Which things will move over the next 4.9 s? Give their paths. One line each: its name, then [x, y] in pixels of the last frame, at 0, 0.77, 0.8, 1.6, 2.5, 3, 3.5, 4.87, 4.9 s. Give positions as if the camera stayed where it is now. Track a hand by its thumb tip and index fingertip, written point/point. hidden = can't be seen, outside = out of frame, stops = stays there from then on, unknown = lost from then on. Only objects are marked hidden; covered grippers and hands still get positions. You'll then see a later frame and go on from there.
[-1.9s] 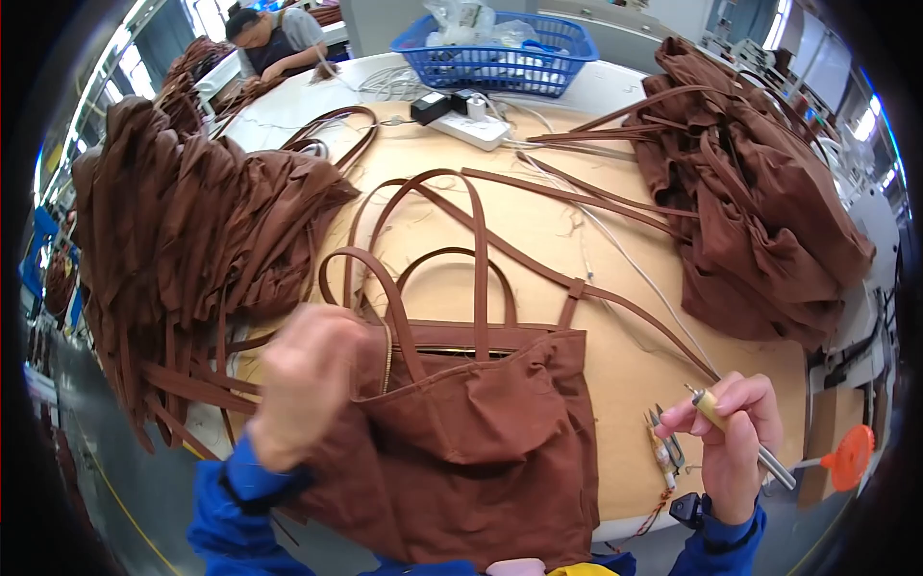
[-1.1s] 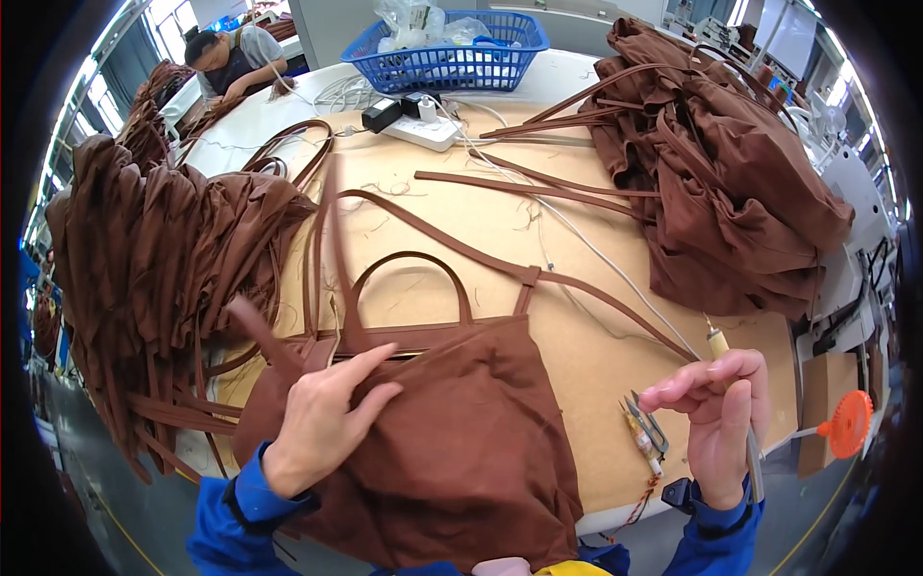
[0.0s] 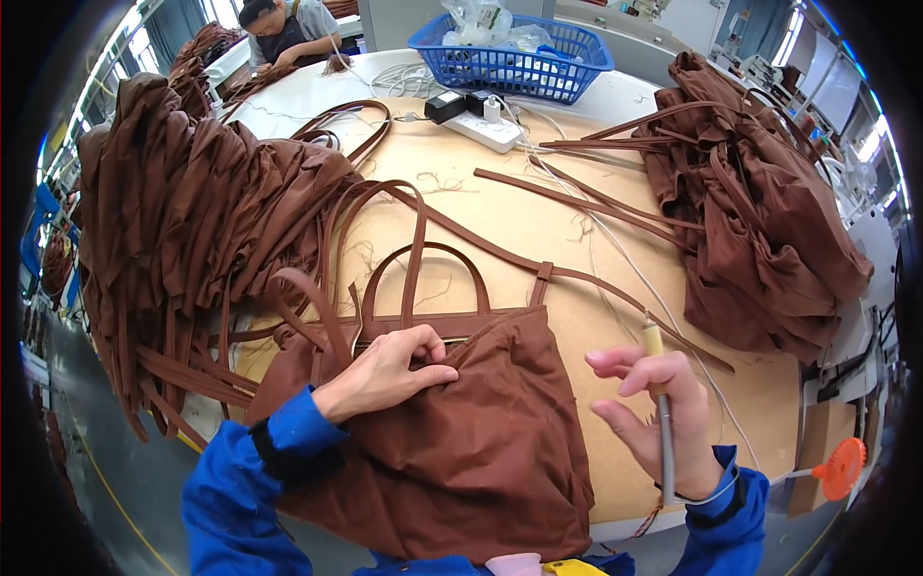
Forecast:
brown tote bag: [436, 432] [445, 426] [449, 427] [458, 426] [460, 426] [459, 431] [485, 429] [455, 426] [456, 425]
corded metal thread burner pen: [662, 403] [612, 416] [618, 424] [610, 462] [591, 463] [585, 492] [681, 487] [605, 500] [605, 500]
amber pen-shaped pointed tool: [661, 454] [661, 454] [661, 454] [661, 454] [661, 454] [661, 454] [665, 449] [585, 444] [586, 444]
left hand: [454, 381]/[432, 367] [488, 419]/[490, 402] [490, 418]/[494, 403] [488, 457]/[502, 453] [493, 439]/[488, 453] [496, 450]/[491, 462] [487, 428]/[479, 443] [506, 444]/[503, 453] [506, 443]/[503, 453]
right hand: [589, 402]/[622, 380] [571, 424]/[587, 405] [576, 432]/[592, 415] [573, 453]/[590, 451] [566, 455]/[574, 445] [553, 485]/[567, 476] [666, 467]/[678, 466] [592, 492]/[590, 484] [592, 493]/[590, 484]

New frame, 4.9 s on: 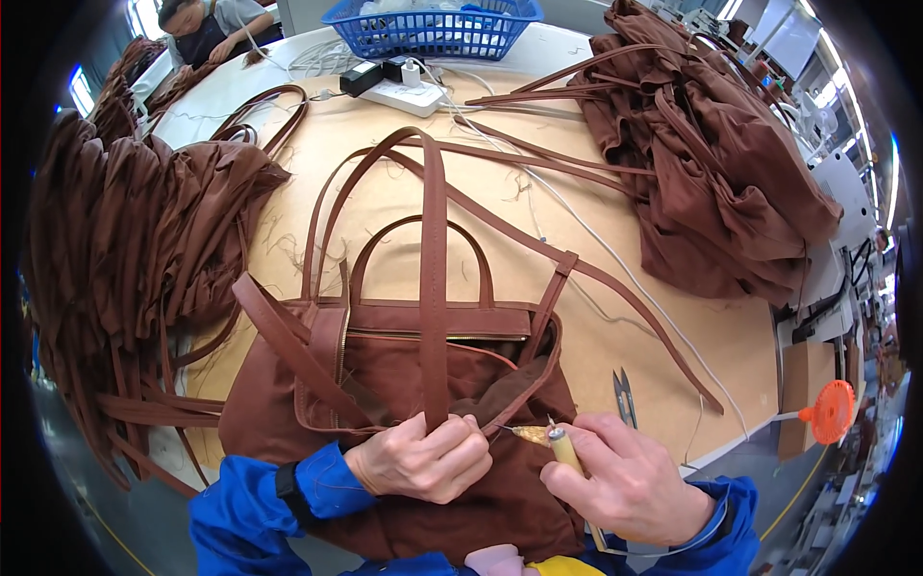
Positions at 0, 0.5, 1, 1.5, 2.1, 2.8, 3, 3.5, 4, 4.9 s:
brown tote bag: [404, 420] [405, 420] [405, 419] [406, 418] [397, 419] [407, 416] [414, 421] [416, 426] [429, 423] [415, 426]
corded metal thread burner pen: [578, 485] [604, 485] [685, 454] [551, 459] [551, 454] [556, 417] [570, 402] [549, 369] [673, 398] [673, 422]
grey metal thread snips: [625, 399] [625, 399] [625, 399] [625, 399] [625, 399] [625, 399] [625, 399] [625, 399] [625, 399] [645, 377]
amber pen-shaped pointed tool: [542, 436] [562, 442] [673, 411] [656, 386] [656, 386] [656, 386] [656, 386] [656, 386] hidden hidden
left hand: [460, 433]/[458, 444] [463, 431]/[461, 442] [456, 431]/[457, 437] [454, 422]/[453, 438] [462, 442]/[458, 445] [454, 432]/[456, 431] [456, 388]/[458, 372] [443, 350]/[457, 342] [444, 362]/[447, 341] [494, 360]/[488, 344]
right hand: [563, 478]/[558, 471] [555, 462]/[573, 467] [663, 426]/[684, 438] [524, 433]/[537, 445] [524, 434]/[531, 444] [528, 400]/[544, 410] [541, 388]/[553, 397] [531, 359]/[528, 348] [648, 382]/[655, 377] [646, 399]/[657, 394]

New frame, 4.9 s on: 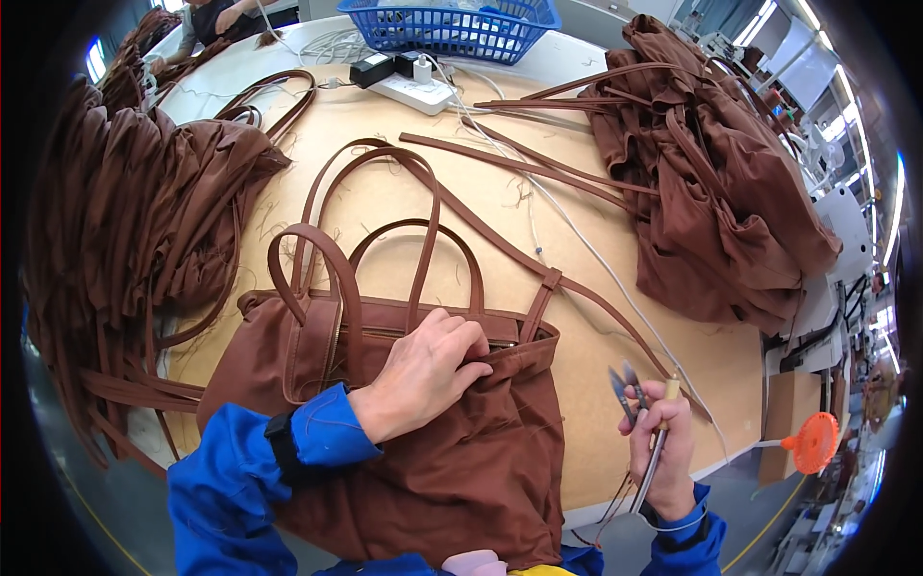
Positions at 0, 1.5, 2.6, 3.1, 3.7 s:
corded metal thread burner pen: [656, 444] [567, 397] [543, 402] [539, 402] [563, 368]
grey metal thread snips: [632, 397] [512, 374] [477, 375] [479, 375] [502, 333]
left hand: [481, 368]/[476, 353] [491, 352]/[483, 367] [450, 369]/[446, 363] [450, 373]/[448, 365] [445, 375]/[438, 360]
right hand: [631, 418]/[643, 414] [523, 385]/[544, 380] [524, 387]/[520, 387] [512, 388]/[520, 385] [518, 350]/[545, 342]

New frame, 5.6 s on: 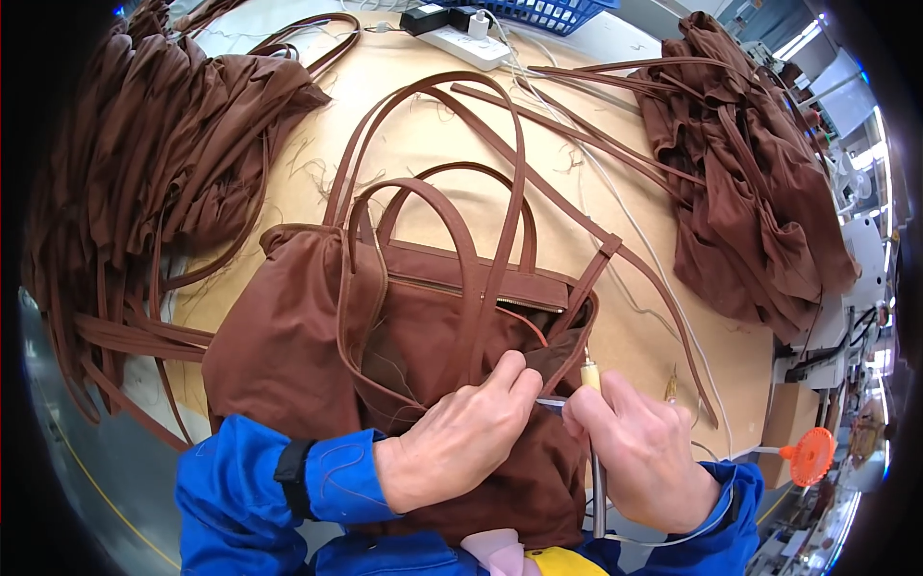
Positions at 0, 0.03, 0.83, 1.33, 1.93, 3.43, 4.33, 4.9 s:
brown tote bag: [404, 382] [404, 382] [402, 385] [403, 385] [442, 395] [446, 399] [435, 390] [438, 390]
corded metal thread burner pen: [596, 446] [596, 447] [592, 453] [592, 455] [681, 432] [595, 395] [596, 362] [585, 373]
grey metal thread snips: [560, 405] [560, 405] [551, 418] [551, 417] [663, 387] stops
left hand: [500, 418]/[517, 394] [500, 418]/[518, 394] [506, 416]/[512, 403] [503, 410]/[512, 397] [456, 349]/[506, 336] [500, 223]/[493, 215] [474, 330]/[499, 297] [465, 348]/[477, 334]
right hand: [582, 435]/[586, 422] [582, 436]/[585, 422] [578, 442]/[575, 431] [581, 441]/[581, 428] [654, 422]/[685, 410] [551, 375]/[585, 380] [559, 344]/[585, 337] [549, 356]/[572, 346]

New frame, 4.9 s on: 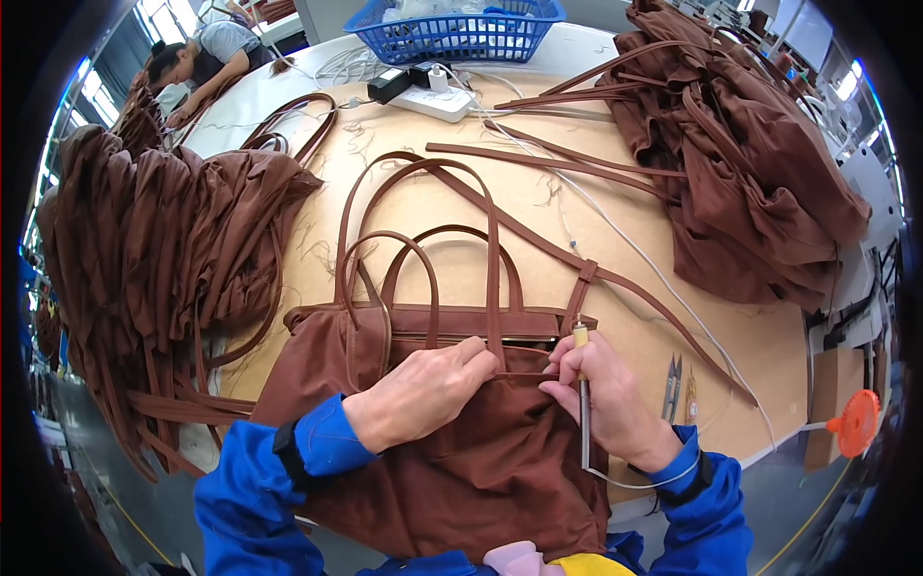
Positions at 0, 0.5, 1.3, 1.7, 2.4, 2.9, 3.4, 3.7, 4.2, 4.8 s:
corded metal thread burner pen: [584, 396] [581, 400] [556, 436] [568, 461] [563, 474] [553, 474] [560, 462] [552, 463] [569, 452] [558, 451]
left hand: [471, 389]/[480, 375] [469, 335]/[523, 318] [459, 465]/[459, 456] [467, 446]/[459, 433] [468, 456]/[496, 414] [474, 437]/[477, 420] [489, 448]/[485, 401] [494, 453]/[493, 399] [494, 447]/[501, 420] [487, 443]/[487, 423]
right hand: [550, 385]/[566, 373] [548, 387]/[565, 382] [530, 432]/[534, 420] [527, 451]/[546, 449] [529, 470]/[539, 462] [528, 468]/[535, 461] [519, 449]/[537, 443] [519, 448]/[530, 443] [532, 438]/[545, 432] [513, 437]/[534, 436]

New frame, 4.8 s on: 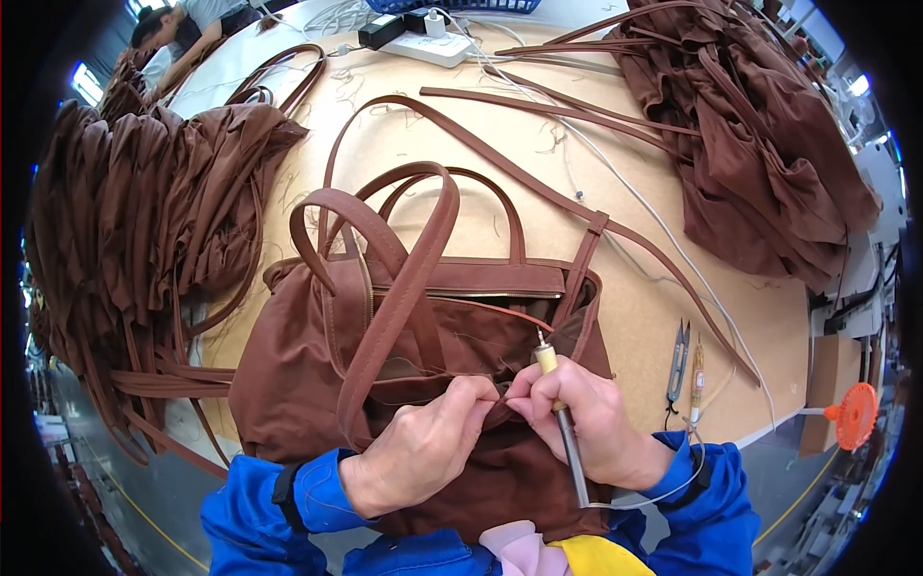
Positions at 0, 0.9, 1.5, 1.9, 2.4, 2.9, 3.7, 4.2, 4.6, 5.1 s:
brown tote bag: [423, 392] [421, 393] [432, 394] [432, 395] [433, 396] [435, 398] [435, 397] [435, 398] [434, 398] [448, 395]
corded metal thread burner pen: [564, 422] [638, 376] [629, 422] [647, 424] [654, 426] [599, 448] [598, 444] [597, 444] [598, 441] [723, 434]
left hand: [485, 412]/[485, 390] [496, 426]/[503, 393] [489, 407]/[495, 395] [467, 402]/[472, 373] [491, 417]/[514, 386] [474, 419]/[487, 406] [469, 427]/[473, 412] [471, 432]/[470, 413] [458, 418]/[457, 391] [463, 421]/[470, 379]
right hand: [514, 405]/[538, 405] [568, 352]/[606, 361] [568, 402]/[599, 408] [599, 428]/[599, 405] [653, 420]/[608, 381] [545, 432]/[537, 421] [545, 426]/[536, 415] [543, 426]/[535, 411] [540, 424]/[539, 409] [690, 401]/[704, 396]

